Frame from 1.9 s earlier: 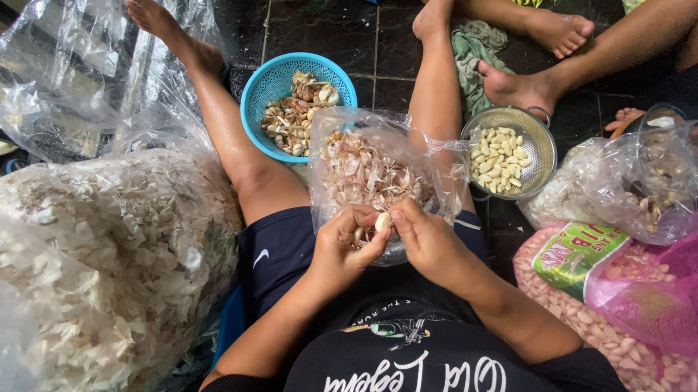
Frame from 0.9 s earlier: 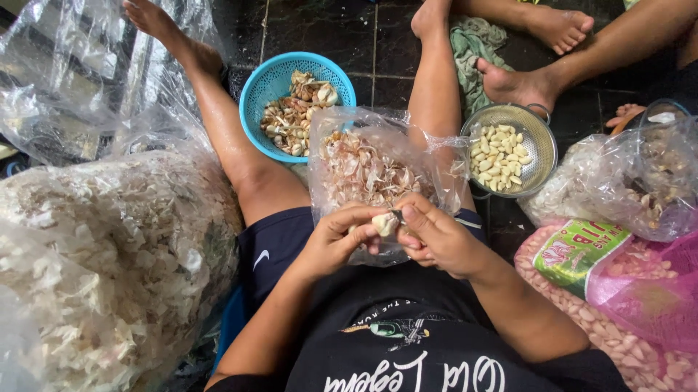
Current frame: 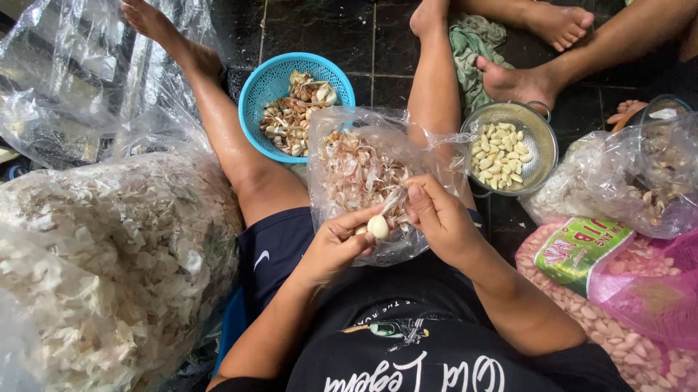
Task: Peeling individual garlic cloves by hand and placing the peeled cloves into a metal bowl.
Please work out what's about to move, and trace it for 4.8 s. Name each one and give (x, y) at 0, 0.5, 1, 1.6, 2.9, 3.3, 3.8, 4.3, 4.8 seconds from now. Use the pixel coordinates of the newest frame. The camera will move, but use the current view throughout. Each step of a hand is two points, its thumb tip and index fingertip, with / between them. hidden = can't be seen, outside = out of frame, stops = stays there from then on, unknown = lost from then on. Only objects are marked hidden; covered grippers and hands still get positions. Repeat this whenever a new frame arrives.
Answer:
left hand: (374, 238)/(382, 205) (380, 238)/(377, 203) (376, 232)/(378, 200) (379, 230)/(376, 214) (362, 222)/(366, 203) (369, 226)/(370, 202) (372, 227)/(370, 203) (376, 226)/(366, 193) (371, 231)/(348, 176)
right hand: (415, 190)/(401, 195) (379, 229)/(377, 207) (388, 224)/(381, 206) (384, 228)/(382, 210) (397, 234)/(384, 212) (394, 232)/(378, 213) (394, 232)/(376, 215) (399, 218)/(385, 207) (412, 204)/(398, 194)

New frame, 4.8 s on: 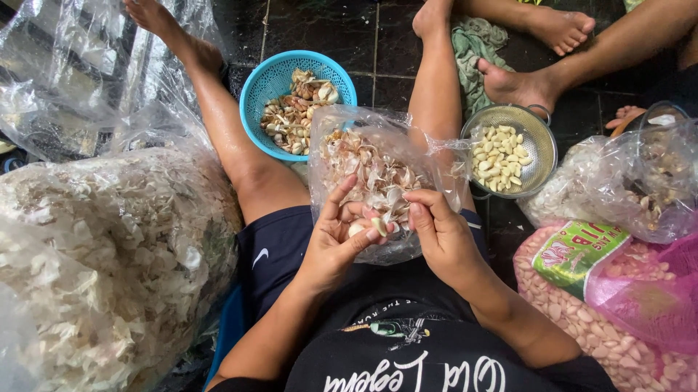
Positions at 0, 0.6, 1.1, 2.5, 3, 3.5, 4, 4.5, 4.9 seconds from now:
garlic clove: (377, 226) (357, 207) (493, 169) hidden hidden hidden hidden hidden hidden
small cluster of garlic cloves: hidden hidden (376, 216) (388, 223) (361, 218) (378, 213) (384, 220) (383, 225) (390, 230)
small wooden-handled knife: hidden (430, 214) (516, 188) hidden (431, 230) (417, 230) (411, 227) (406, 223) (402, 220)
left hand: (375, 232)/(353, 177) (352, 211)/(346, 181) (376, 229)/(378, 168) (388, 234)/(393, 200) (357, 225)/(371, 198) (379, 223)/(380, 207) (384, 229)/(381, 216) (391, 237)/(383, 225) (388, 236)/(396, 217)
right hand: (417, 206)/(403, 196) (404, 216)/(423, 167) (485, 170)/(494, 160) (386, 230)/(382, 212) (418, 206)/(406, 194) (420, 210)/(404, 198) (403, 225)/(383, 202) (394, 225)/(384, 212) (413, 210)/(398, 219)

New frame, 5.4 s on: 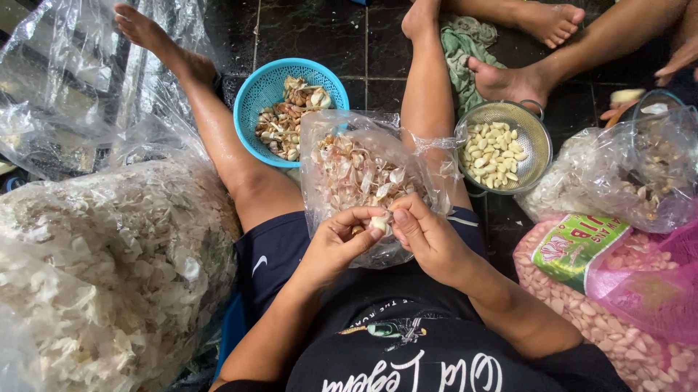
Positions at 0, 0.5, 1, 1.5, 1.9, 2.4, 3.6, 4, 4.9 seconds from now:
small cluster of garlic cloves: (378, 225) (377, 228) (368, 216) (367, 215) (365, 217) (356, 211) (359, 212) (358, 212) (363, 220)
left hand: (382, 234)/(384, 211) (380, 242)/(383, 211) (366, 226)/(364, 195) (367, 227)/(363, 199) (374, 233)/(365, 199) (354, 214)/(352, 189) (357, 216)/(360, 200) (358, 216)/(358, 207) (368, 223)/(366, 221)
right hand: (400, 212)/(389, 220) (413, 203)/(397, 207) (395, 228)/(399, 208) (386, 229)/(374, 214) (388, 224)/(373, 214) (417, 201)/(406, 185) (399, 205)/(385, 197) (388, 215)/(376, 190) (377, 221)/(367, 209)

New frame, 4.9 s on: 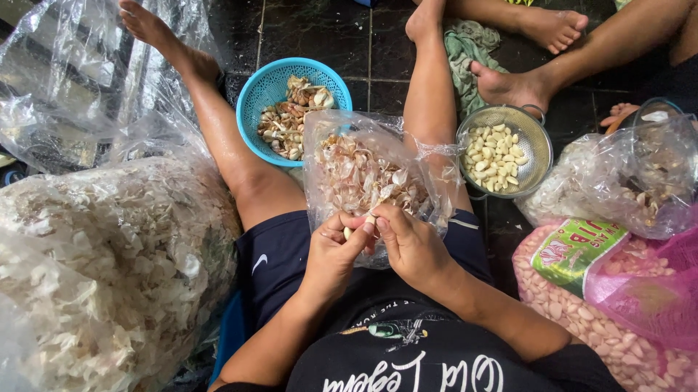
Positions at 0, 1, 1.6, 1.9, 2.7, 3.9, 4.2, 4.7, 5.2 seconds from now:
small cluster of garlic cloves: (368, 222) (367, 225) (370, 227) (371, 228) (370, 228) (366, 220) (368, 221) (361, 221) (351, 213)
left hand: (372, 226)/(370, 223) (365, 230)/(372, 212) (362, 226)/(369, 218) (365, 228)/(370, 221) (369, 235)/(370, 209) (365, 230)/(360, 205) (366, 234)/(362, 206) (365, 226)/(357, 199) (349, 218)/(341, 185)
right hand: (382, 223)/(372, 212) (407, 205)/(392, 200) (393, 236)/(382, 217) (390, 237)/(376, 224) (393, 219)/(380, 208) (385, 232)/(372, 218) (387, 228)/(374, 218) (394, 217)/(381, 208) (398, 212)/(391, 202)

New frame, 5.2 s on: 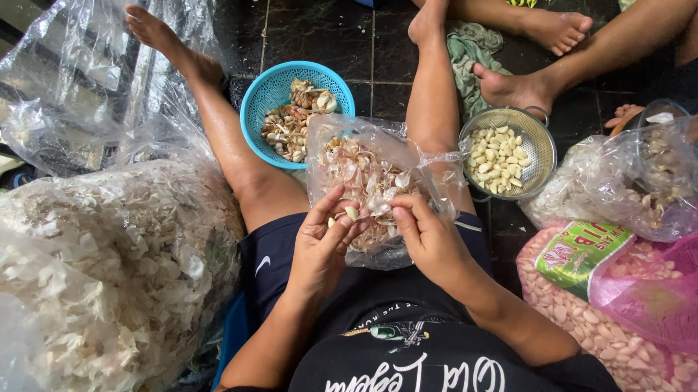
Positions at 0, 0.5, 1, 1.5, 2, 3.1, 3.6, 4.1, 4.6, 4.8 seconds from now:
small cluster of garlic cloves: (350, 215) (358, 219) (348, 216) (436, 221) (620, 224) hidden hidden hidden hidden hidden
small wooden-handled knife: hidden (397, 224) (424, 222) (450, 221) (637, 228) hidden hidden hidden hidden hidden
garlic bulb: hidden hidden hidden (318, 131) (318, 131) (379, 100) (433, 203) (456, 251) (456, 254) (444, 252)
left hand: (349, 220)/(340, 186) (357, 225)/(349, 190) (315, 220)/(343, 187) (383, 233)/(394, 183) (384, 77)/(385, 66) (376, 123)/(361, 106) (426, 222)/(405, 169) (441, 264)/(429, 207) (426, 260)/(433, 205) (410, 255)/(428, 206)
right hand: (397, 213)/(390, 203) (370, 223)/(370, 210) (356, 233)/(351, 201) (429, 240)/(428, 207) (612, 224)/(628, 214) (522, 251)/(523, 200) (464, 248)/(464, 205) (433, 262)/(437, 225) (435, 253)/(434, 227) (430, 250)/(425, 225)

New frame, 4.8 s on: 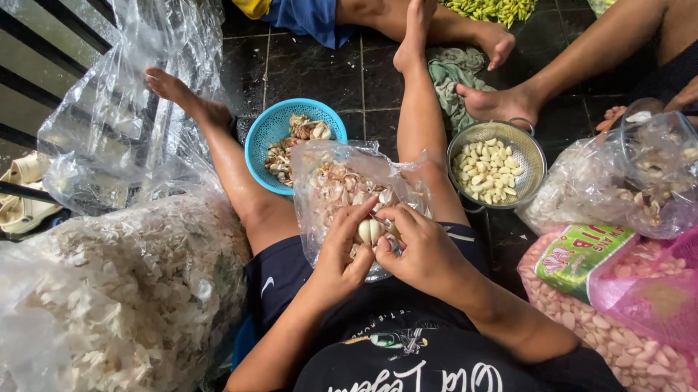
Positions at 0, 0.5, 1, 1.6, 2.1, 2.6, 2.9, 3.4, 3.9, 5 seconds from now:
garlic bulb: (371, 231) (345, 229) (348, 241) (338, 247) (344, 250) (352, 238) (351, 256) (347, 241) (354, 256) (342, 246)
left hand: (365, 245)/(375, 198) (341, 245)/(360, 200) (385, 238)/(376, 213) (371, 235)/(363, 226) (373, 234)/(367, 234) (350, 220)/(362, 232) (364, 235)/(371, 221) (364, 234)/(369, 223) (367, 241)/(372, 233) (372, 243)/(368, 231)
right hand: (382, 239)/(375, 216) (393, 220)/(382, 210) (389, 218)/(383, 212) (387, 233)/(372, 221) (389, 231)/(376, 225) (382, 231)/(372, 220) (382, 235)/(371, 226) (386, 231)/(373, 226) (392, 225)/(378, 220) (377, 230)/(365, 225)

